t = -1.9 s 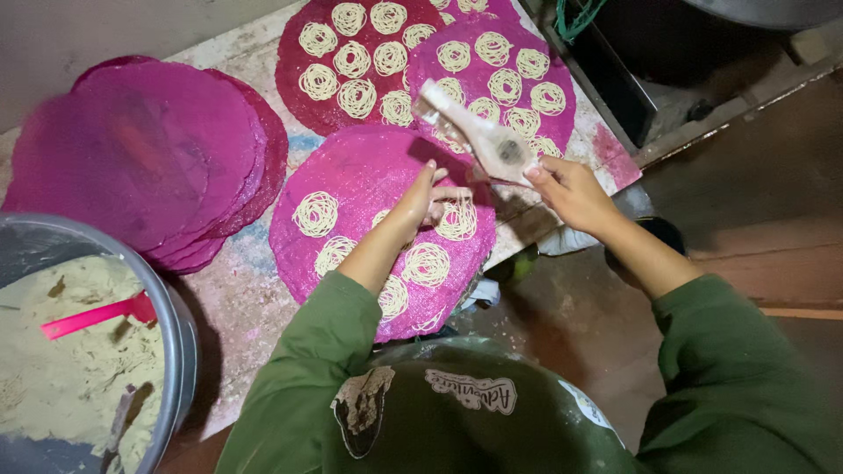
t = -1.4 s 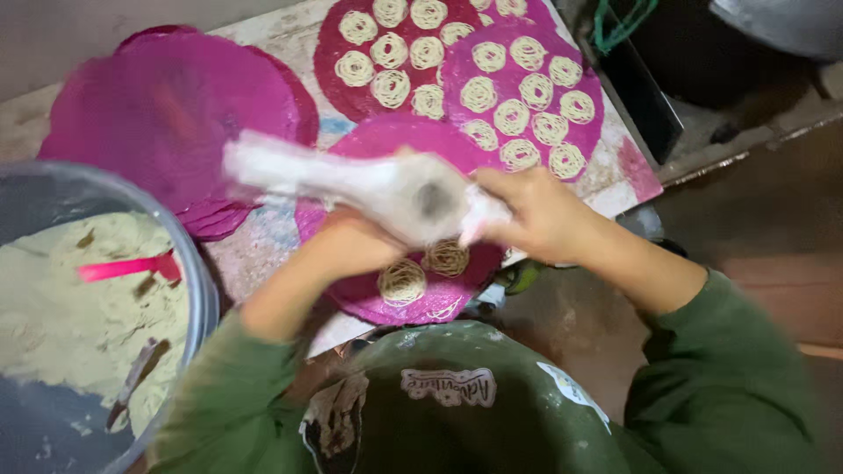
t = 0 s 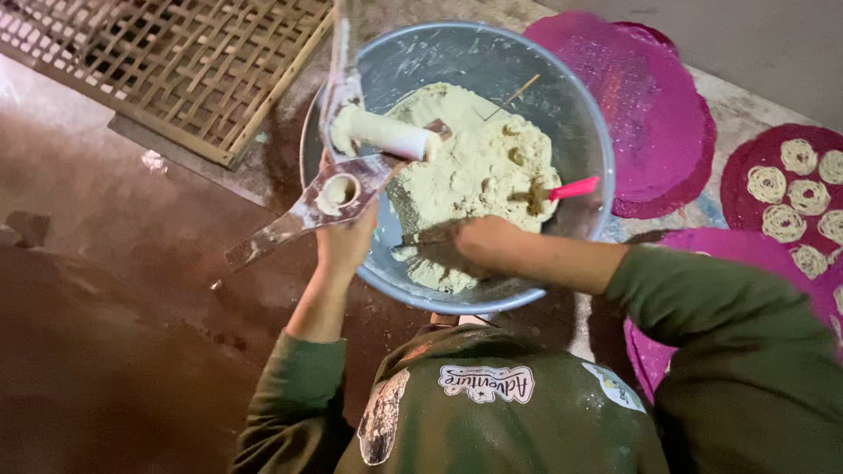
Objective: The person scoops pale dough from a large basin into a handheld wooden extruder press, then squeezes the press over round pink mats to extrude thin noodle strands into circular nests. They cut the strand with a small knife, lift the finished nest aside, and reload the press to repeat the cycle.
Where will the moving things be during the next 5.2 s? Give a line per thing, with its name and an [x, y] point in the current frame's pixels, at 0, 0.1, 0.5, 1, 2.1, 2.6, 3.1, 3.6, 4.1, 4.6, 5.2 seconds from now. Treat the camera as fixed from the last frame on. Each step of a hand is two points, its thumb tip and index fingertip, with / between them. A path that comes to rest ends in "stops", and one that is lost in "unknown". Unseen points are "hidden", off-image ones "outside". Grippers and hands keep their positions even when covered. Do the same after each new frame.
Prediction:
wooden noodle press: [345, 158] [342, 164] [347, 163] [380, 166] [361, 158] [390, 176] [384, 168] [363, 145] [359, 118] [345, 95] [550, 251]
small flat dough knife: [435, 237] [443, 237] [478, 238] [533, 249] [462, 169] [460, 190] [457, 185] [462, 153] [472, 167] [440, 212] hidden
left hand: [370, 197]/[346, 156] [375, 196]/[344, 153] [378, 193]/[354, 159] [402, 187]/[365, 130] [398, 191]/[365, 142] [415, 204]/[395, 160] [408, 193]/[393, 144] [393, 163]/[374, 124] [398, 152]/[367, 112] [356, 132]/[354, 114] [542, 278]/[534, 239]
right hand: [481, 260]/[474, 242] [472, 228]/[461, 215] [504, 256]/[507, 255] [581, 251]/[539, 236] [560, 186]/[531, 170] [532, 190]/[514, 184] [564, 206]/[547, 185] [535, 192]/[498, 158] [486, 193]/[472, 169] [476, 224]/[462, 199] [703, 252]/[695, 161]

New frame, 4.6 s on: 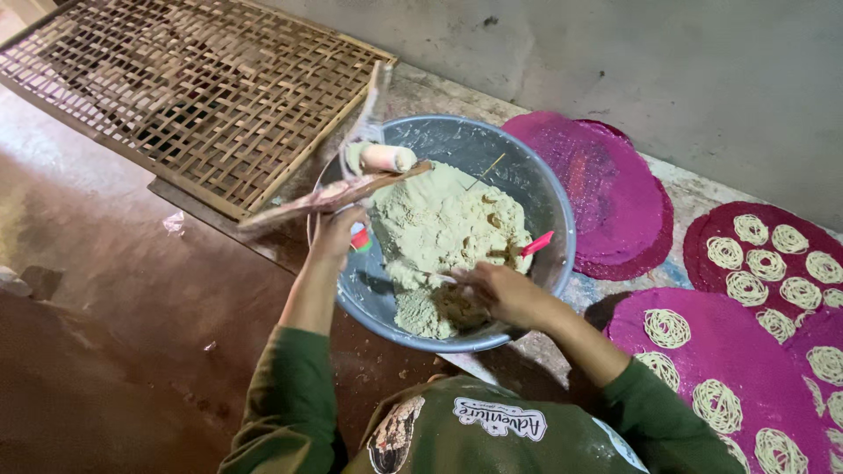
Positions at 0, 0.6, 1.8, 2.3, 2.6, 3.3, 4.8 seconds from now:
wooden noodle press: [358, 178] [526, 303] outside outside [679, 456] outside outside
small flat dough knife: [435, 275] hidden [435, 314] stops
round pink mat with noodle nests: [714, 384] [714, 384] [668, 422] [677, 415] [754, 417] [754, 417] [656, 370]
left hand: [365, 207]/[365, 193] [520, 331]/[512, 297] [606, 310]/[618, 316] [568, 417]/[556, 380] [612, 315]/[674, 332] [581, 405]/[579, 388] [516, 380]/[534, 374]
right hand: [466, 288]/[455, 265] [635, 299]/[621, 229] outside outside outside outside outside

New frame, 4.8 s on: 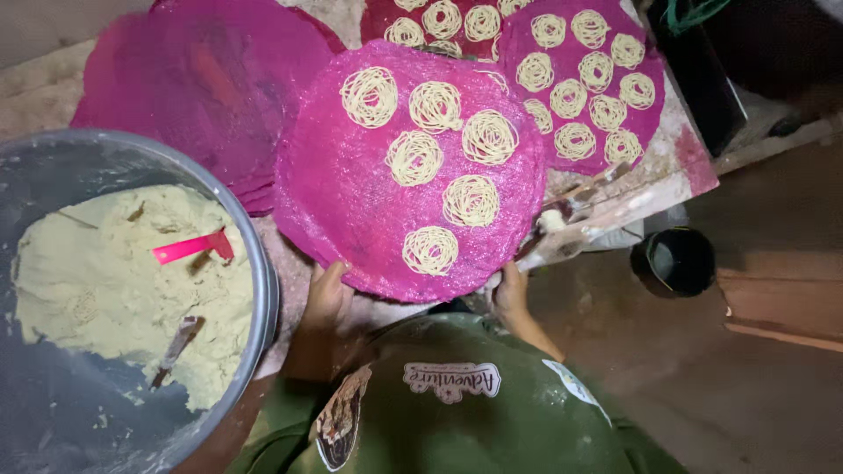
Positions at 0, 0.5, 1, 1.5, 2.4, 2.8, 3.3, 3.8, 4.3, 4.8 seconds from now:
wooden noodle press: [566, 213] [658, 223] [461, 221] [426, 182] [421, 146] [434, 119] [462, 140] [405, 207] [383, 199] [377, 186]
round pink mat with noodle nests: [412, 171] [433, 195] [418, 194] [418, 194] [418, 194] [418, 194] [421, 197] [407, 192] stops
left hand: [344, 275]/[351, 257] [361, 256]/[346, 225] [314, 153]/[377, 107] [302, 131]/[325, 140] [319, 119]/[363, 120] [358, 199]/[347, 172] [364, 252]/[321, 228] [252, 189]/[291, 194] [235, 188]/[275, 195] [234, 181]/[271, 183]
right hand: [506, 247]/[498, 234] [578, 256]/[590, 242] [519, 215]/[505, 262] [473, 196]/[487, 223] [465, 165]/[480, 188] [475, 147]/[488, 172] [516, 168]/[511, 206] [455, 206]/[487, 242] [426, 205]/[441, 203] [421, 192]/[432, 187]

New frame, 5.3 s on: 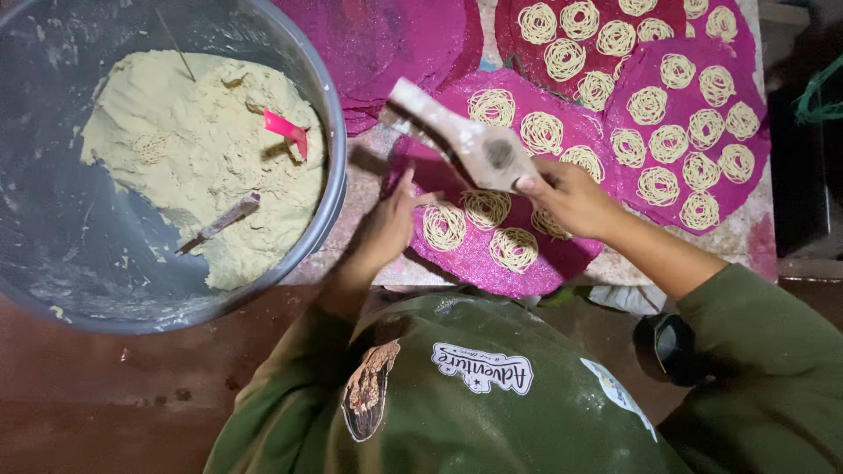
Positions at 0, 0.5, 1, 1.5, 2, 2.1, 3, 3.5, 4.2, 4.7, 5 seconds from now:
wooden noodle press: [477, 147] [499, 130] [496, 110] [497, 101] [501, 74] [509, 62] [253, 327] [171, 183] [14, 148] [49, 124] [18, 129]
small flat dough knife: [220, 222] [220, 222] [220, 222] [220, 222] [220, 222] [220, 222] [220, 222] [229, 191] [239, 158] [218, 103] [219, 110]
left hand: [412, 196]/[412, 161] [376, 42]/[419, 60] [383, 40]/[414, 68] [387, 29]/[418, 51] [439, 74]/[451, 98] [450, 100]/[439, 79] [242, 375]/[275, 359] [164, 249]/[201, 232] [60, 171]/[37, 155] [95, 169]/[92, 160] [77, 171]/outside
right hand: [518, 182]/[518, 184] [550, 143]/[559, 187] [538, 127]/[549, 148] [539, 111]/[547, 120] [540, 104]/[544, 104] [545, 98]/[541, 109] [371, 292]/[371, 266] [221, 77]/[185, 69] [301, 150]/[277, 135] [264, 116]/[220, 83] [268, 123]/[217, 95]

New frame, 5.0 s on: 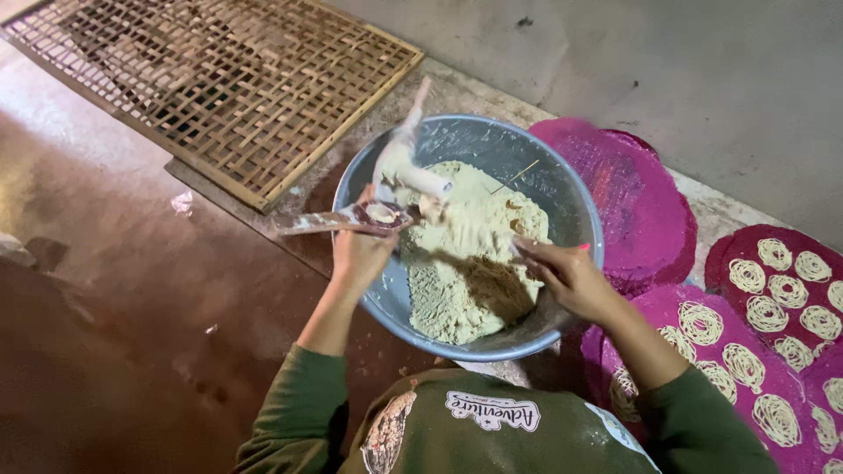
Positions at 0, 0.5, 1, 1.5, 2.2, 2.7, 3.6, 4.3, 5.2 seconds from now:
wooden noodle press: [389, 195] [375, 204] [426, 239] [414, 239] [391, 212] [373, 191] [573, 410] outside outside
small flat dough knife: [507, 244] [510, 251] [513, 261] [483, 250] [421, 246] [440, 271] [438, 318] stops
round pink mat with noodle nests: [698, 384] [698, 384] [698, 384] [698, 384] [698, 384] [698, 384] [698, 384] [656, 419] [678, 419]
left hand: [394, 230]/[370, 181] [389, 226]/[359, 186] [424, 259]/[415, 216] [430, 258]/[425, 220] [409, 230]/[399, 197] [375, 226]/[330, 168] [602, 431]/[621, 398] [587, 317]/[580, 296] [583, 412]/[562, 361]
right hand: [528, 266]/[511, 234] [492, 310]/[496, 307] [554, 272]/[530, 261] [578, 263]/[552, 247] [477, 292]/[453, 257] [477, 297]/[461, 275] [610, 458]/[614, 431] outside outside

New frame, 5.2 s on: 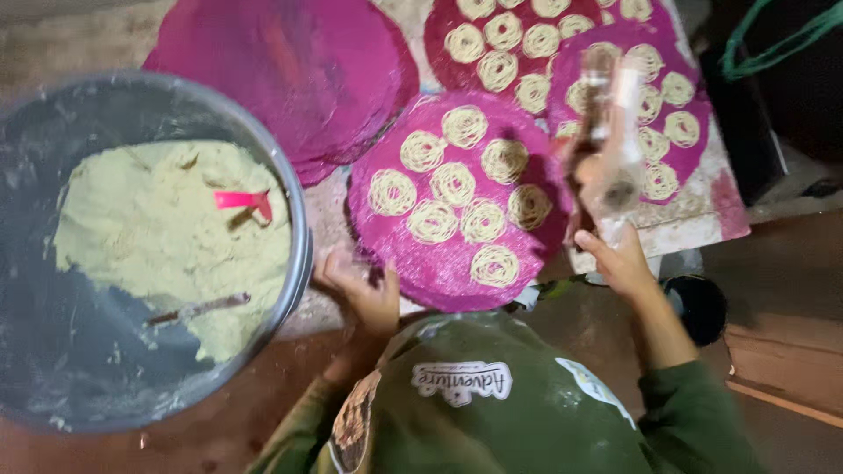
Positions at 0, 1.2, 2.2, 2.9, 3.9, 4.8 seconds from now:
wooden noodle press: [603, 158] [458, 238] [507, 193] [628, 212] [499, 209] [450, 230]
left hand: [393, 260]/[339, 240] [347, 168]/[372, 187] [390, 257]/[390, 231] [440, 311]/[441, 259] [341, 231]/[336, 194] [327, 180]/[362, 198]
right hand: [578, 234]/[581, 216] [510, 264]/[522, 286] [551, 248]/[530, 251] [629, 275]/[601, 255] [558, 244]/[542, 276] [500, 241]/[506, 250]

